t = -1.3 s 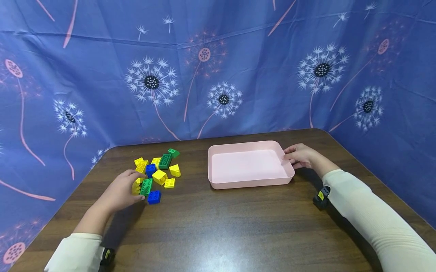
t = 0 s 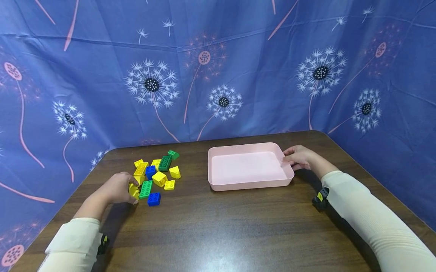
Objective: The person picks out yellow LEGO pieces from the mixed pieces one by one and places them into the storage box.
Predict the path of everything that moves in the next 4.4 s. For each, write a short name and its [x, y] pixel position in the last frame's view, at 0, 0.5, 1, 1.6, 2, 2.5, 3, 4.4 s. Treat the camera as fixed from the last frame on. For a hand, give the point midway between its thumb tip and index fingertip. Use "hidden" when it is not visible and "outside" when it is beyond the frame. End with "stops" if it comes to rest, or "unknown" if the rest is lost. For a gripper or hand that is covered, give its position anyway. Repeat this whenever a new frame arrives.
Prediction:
yellow curved LEGO brick: [134, 191] [136, 186] [146, 181] [164, 173] [181, 168] [196, 164] [208, 161] [240, 149]
left hand: [139, 197] [141, 190] [153, 182] [172, 173] [187, 168] [202, 165] [214, 162] [245, 149]

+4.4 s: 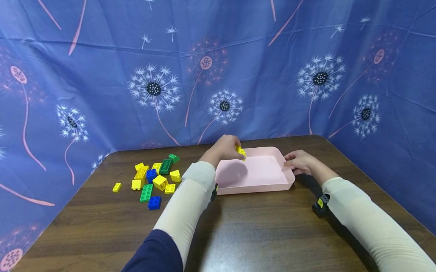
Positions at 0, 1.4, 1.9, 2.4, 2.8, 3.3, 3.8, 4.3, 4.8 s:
yellow curved LEGO brick: [241, 153] [238, 167] stops
left hand: [246, 153] [245, 165] [245, 160] [239, 161] [223, 163] [200, 175] [189, 183] [178, 183] [172, 180]

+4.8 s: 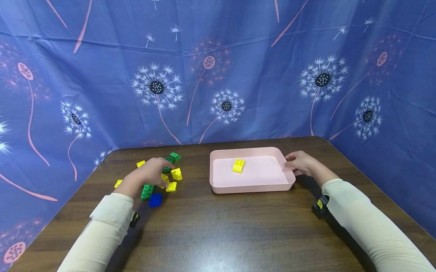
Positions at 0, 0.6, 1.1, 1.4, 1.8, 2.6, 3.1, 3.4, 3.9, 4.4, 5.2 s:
yellow square LEGO brick: [164, 180] [164, 180] [164, 180] [163, 181] [164, 181] [164, 173] [172, 165] [179, 159] [191, 155] [209, 150] [228, 153]
left hand: [174, 178] [167, 177] [169, 183] [167, 185] [168, 185] [167, 176] [175, 169] [182, 164] [194, 159] [213, 153] [233, 156]

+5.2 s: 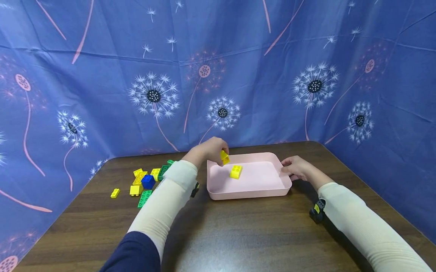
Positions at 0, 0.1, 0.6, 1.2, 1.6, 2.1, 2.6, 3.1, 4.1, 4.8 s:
yellow square LEGO brick: [224, 158] [225, 158] [225, 167] [225, 172] stops
left hand: [229, 161] [230, 162] [228, 169] [227, 172] [226, 169] [224, 168] [216, 170] [208, 173] [185, 180] [182, 185]

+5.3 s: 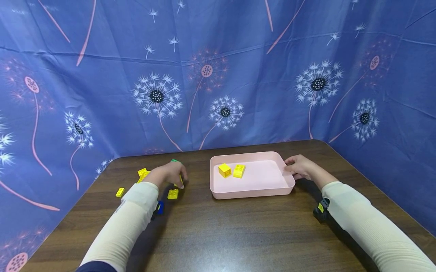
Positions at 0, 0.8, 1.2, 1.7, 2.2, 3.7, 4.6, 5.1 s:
yellow sloped LEGO brick: [180, 181] [182, 179] [185, 175] [193, 170] [200, 165] [221, 158] [240, 169] [243, 176]
left hand: [187, 185] [186, 184] [189, 180] [197, 175] [204, 171] [226, 164] [244, 173] [246, 179]

